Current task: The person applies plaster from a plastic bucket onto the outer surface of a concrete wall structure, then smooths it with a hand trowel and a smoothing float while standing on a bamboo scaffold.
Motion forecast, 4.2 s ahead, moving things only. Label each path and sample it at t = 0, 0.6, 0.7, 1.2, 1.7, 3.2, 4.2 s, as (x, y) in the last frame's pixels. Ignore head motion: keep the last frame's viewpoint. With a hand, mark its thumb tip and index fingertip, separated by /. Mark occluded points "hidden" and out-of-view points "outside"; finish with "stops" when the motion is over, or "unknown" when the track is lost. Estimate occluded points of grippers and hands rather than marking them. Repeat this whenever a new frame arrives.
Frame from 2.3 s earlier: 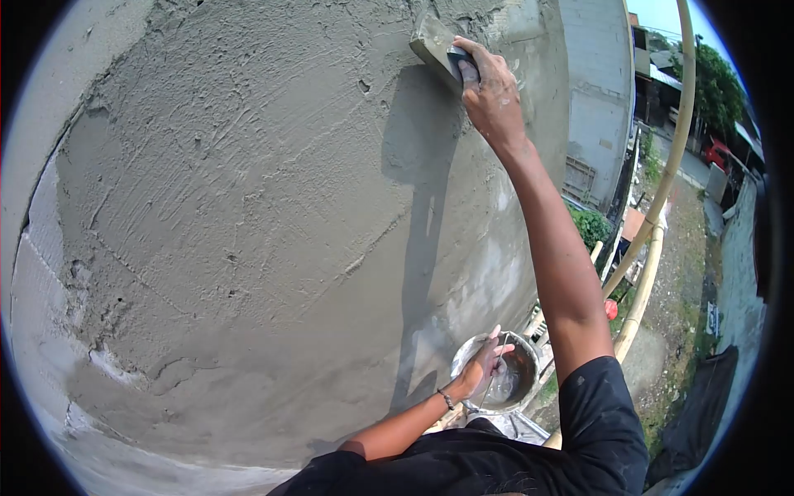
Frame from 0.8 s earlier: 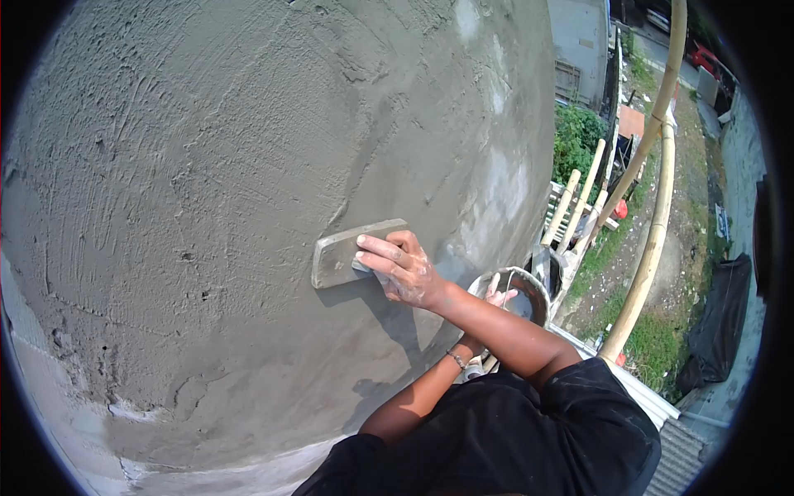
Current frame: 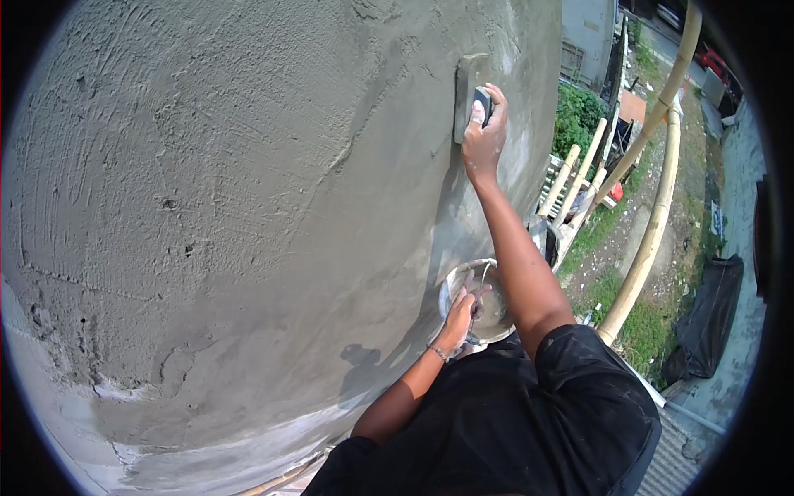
rectangular plastering float: (471, 98) (489, 76) (469, 133) (437, 214) (454, 193) (185, 318) (190, 390)
plaster-stained plastic bucket: (479, 301) (481, 306) (479, 304) (478, 300) (477, 302) (454, 323) (453, 325)
left hand: (474, 292)/(472, 274) (475, 300)/(471, 282) (479, 301)/(481, 286) (482, 303)/(484, 286) (485, 308)/(489, 290) (484, 315)/(494, 294) (487, 312)/(494, 288)
right hand: (473, 111)/(481, 95) (492, 96)/(498, 83) (474, 142)/(481, 128) (452, 205)/(460, 202) (460, 195)/(471, 185) (218, 326)/(191, 337) (218, 386)/(196, 405)

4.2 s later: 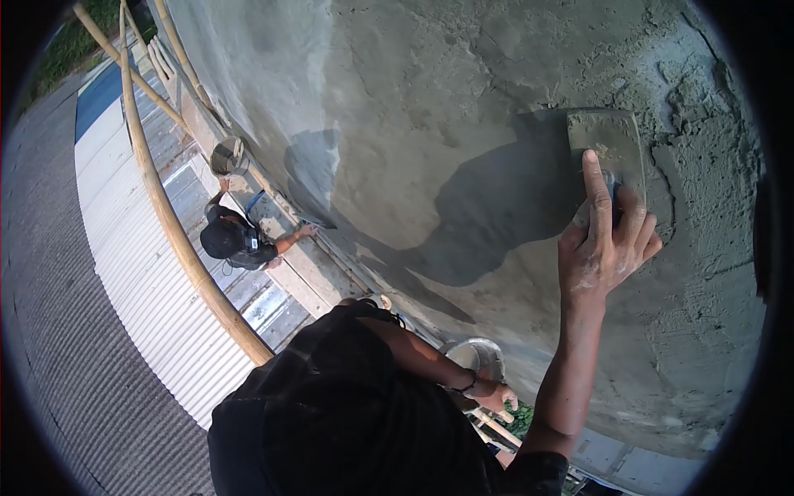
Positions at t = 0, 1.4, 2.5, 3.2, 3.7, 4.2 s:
rectangular plastering float: (608, 171) (553, 449) (521, 459) (473, 409) (514, 426) (624, 393)
plaster-stained plastic bucket: (473, 371) (509, 431) (486, 419) (480, 410) (479, 396) (473, 398)
left hand: (496, 410)/(508, 411) (513, 438)/(528, 420) (505, 390)/(491, 383) (491, 388)/(483, 376) (477, 376)/(477, 365) (471, 376)/(467, 370)
right hand: (588, 212)/(581, 157) (548, 458)/(557, 448) (524, 462)/(529, 451) (480, 411)/(476, 410) (515, 432)/(521, 420) (607, 396)/(629, 403)

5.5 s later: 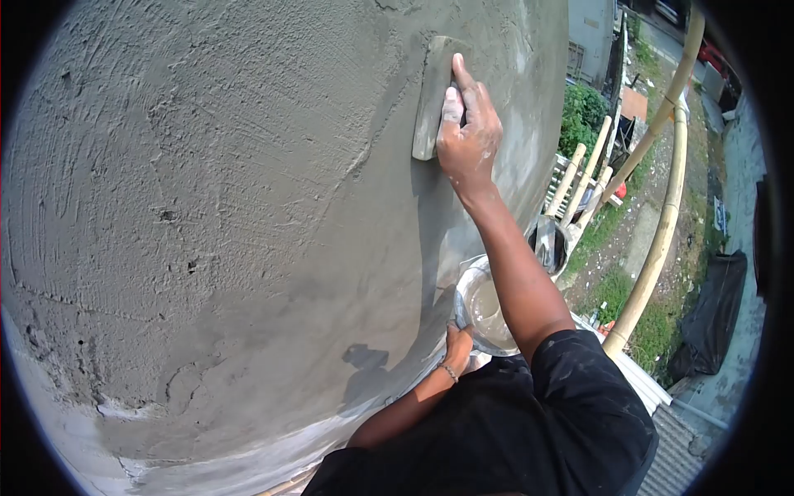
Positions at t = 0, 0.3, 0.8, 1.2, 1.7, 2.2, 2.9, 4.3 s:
rectangular plastering float: (437, 98) (453, 115) (480, 115) (495, 124) (505, 99) (476, 168) (492, 101) (424, 65)
plaster-stained plastic bucket: (496, 306) (497, 312) (504, 310) (507, 312) (509, 304) (509, 293) (508, 292) (519, 285)
left hand: (470, 324)/(463, 323) (473, 332)/(466, 329) (480, 330)/(470, 324) (488, 327)/(479, 325) (485, 326)/(478, 320) (484, 315)/(477, 309) (486, 316)/(479, 308) (497, 306)/(488, 300)
right hand: (455, 98)/(460, 66) (467, 119)/(476, 87) (490, 119)/(500, 93) (499, 135)/(514, 112) (509, 111)/(518, 86) (485, 157)/(491, 125) (500, 106)/(505, 73) (453, 70)/(435, 9)

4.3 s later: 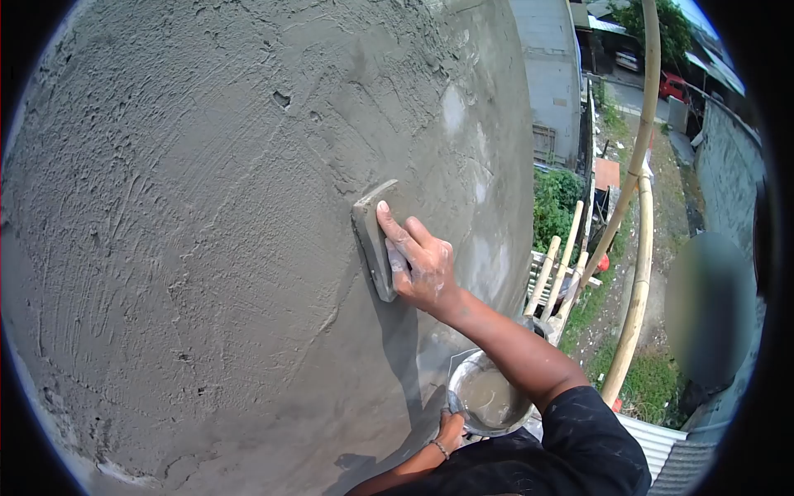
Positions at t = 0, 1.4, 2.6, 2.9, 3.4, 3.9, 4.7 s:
rectangular plastering float: (378, 239) (434, 75) (424, 37) (404, 58) (382, 27) (353, 3) (516, 383)
right hand: (405, 236)/(386, 189) (447, 70)/(443, 51) (436, 27)/(436, 6) (421, 38)/(417, 14) (402, 14)/outside outside (517, 370)/(510, 361)

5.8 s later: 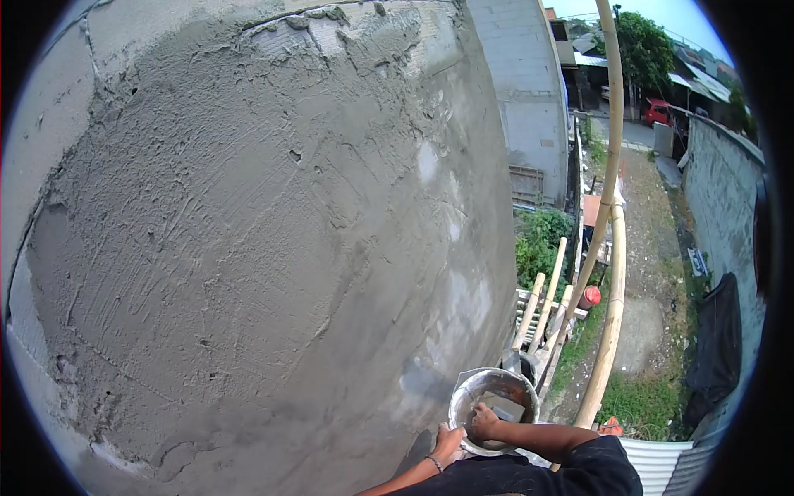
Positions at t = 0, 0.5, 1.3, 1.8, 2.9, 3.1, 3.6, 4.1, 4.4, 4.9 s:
rectangular plastering float: (499, 409) (491, 420) (474, 434) stops
plaster-stained plastic bucket: (494, 410) (488, 412) (485, 421) (485, 421) (469, 420) (471, 423) (469, 423) stops
clear plastic cup: hidden hidden hidden (476, 409) (460, 424) (461, 428) (469, 414) (467, 425) (474, 424) (451, 434)
left hand: (465, 431)/(457, 427) (461, 432)/(451, 429) (459, 441)/(451, 434) (457, 441)/(448, 436) (444, 443)/(429, 438) (446, 445)/(432, 439) stops
right hand: (475, 431)/(478, 427) (468, 421)/(471, 413) (458, 430)/(464, 423) (469, 422)/(466, 411) (451, 425)/(458, 397) (451, 436)/(450, 401) (464, 413)/(477, 396) (474, 415)/(473, 411) (454, 433)/(474, 414) (460, 432)/(470, 414)

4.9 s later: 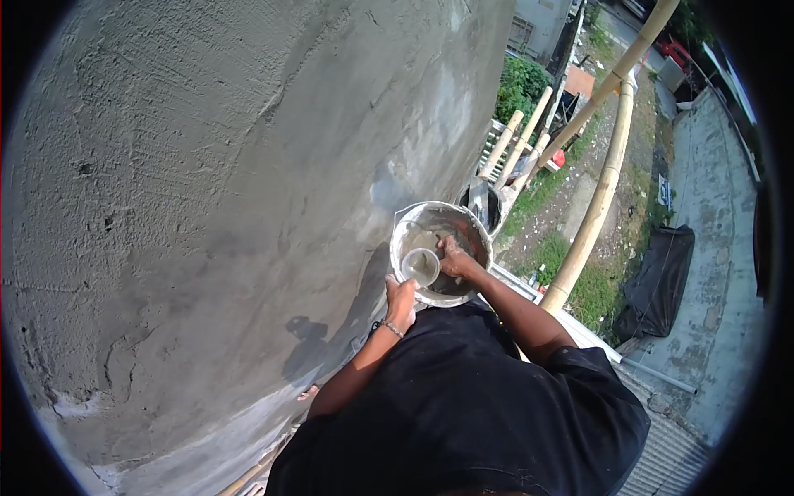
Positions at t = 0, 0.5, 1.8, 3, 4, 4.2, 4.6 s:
rectangular plastering float: (448, 263) (444, 256) (405, 264) (118, 157) (119, 181) (117, 273) (78, 238)
plaster-stained plastic bucket: (440, 253) (439, 251) (415, 268) (420, 272) (420, 267) (416, 277) (420, 273)
left hand: (416, 282)/(406, 273) (415, 281)/(404, 273) (397, 299)/(386, 293) stops
right hand: (431, 263)/(443, 242) (438, 258)/(448, 225) (419, 248)/(401, 258) (183, 123)/(130, 126) (174, 179)/(126, 176) (168, 245)/(125, 256) (140, 220)/(95, 234)

